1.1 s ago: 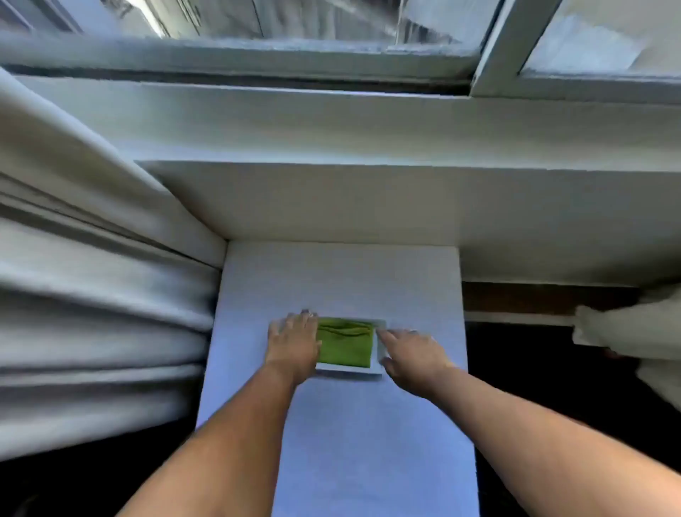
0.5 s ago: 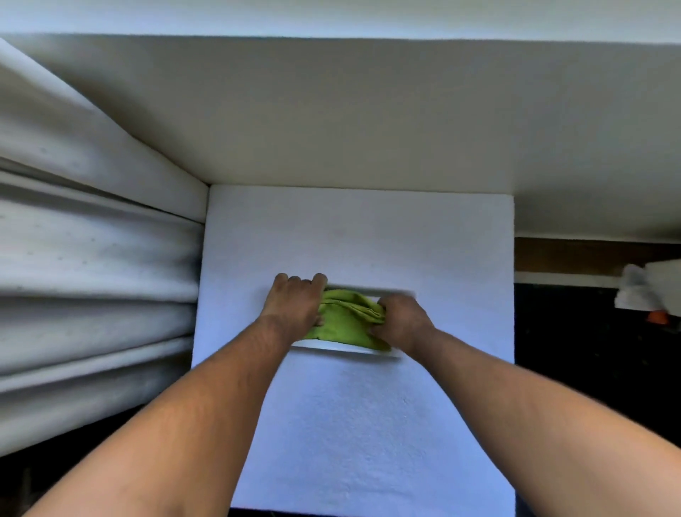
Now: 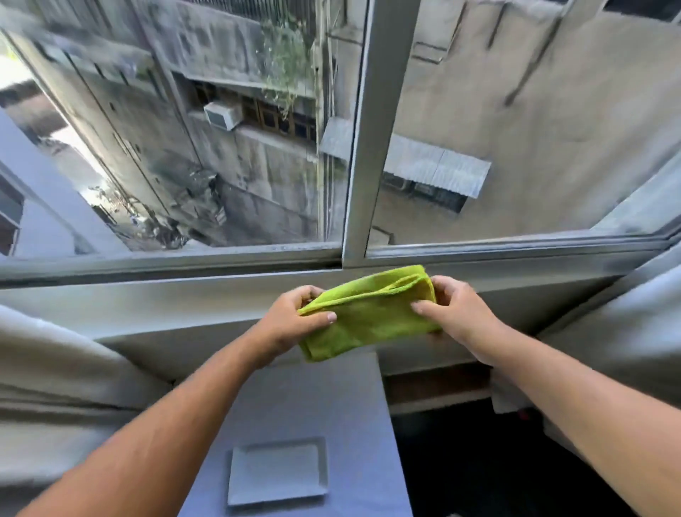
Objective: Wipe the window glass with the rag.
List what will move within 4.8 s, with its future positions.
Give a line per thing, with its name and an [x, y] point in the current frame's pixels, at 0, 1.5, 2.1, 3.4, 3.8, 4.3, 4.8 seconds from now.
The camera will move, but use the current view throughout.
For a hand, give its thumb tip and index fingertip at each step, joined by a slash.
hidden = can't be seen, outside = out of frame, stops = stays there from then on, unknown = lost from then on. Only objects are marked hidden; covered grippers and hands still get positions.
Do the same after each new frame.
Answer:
green rag: [367, 312] outside outside outside hidden outside outside
right hand: [410, 306]/[411, 298] outside outside unknown

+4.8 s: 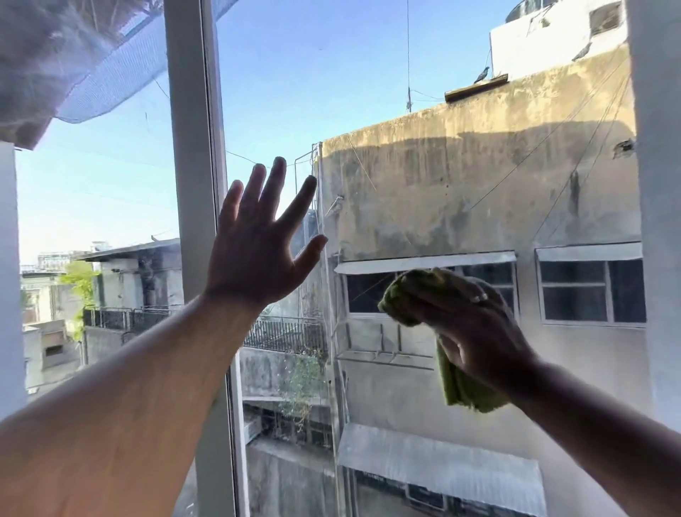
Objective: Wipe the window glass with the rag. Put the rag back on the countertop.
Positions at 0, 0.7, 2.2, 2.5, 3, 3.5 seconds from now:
green rag: [450, 333] [350, 350] [602, 253] [412, 459] [413, 463] outside
left hand: [319, 234]/[304, 176] [317, 233]/[303, 176] [372, 287]/[368, 233] [363, 279]/[365, 234] [386, 450]/[376, 407] outside
right hand: [427, 316]/[402, 288] [317, 356]/[309, 295] [577, 245]/[578, 194] [411, 480]/[350, 446] [418, 466]/[447, 416] outside

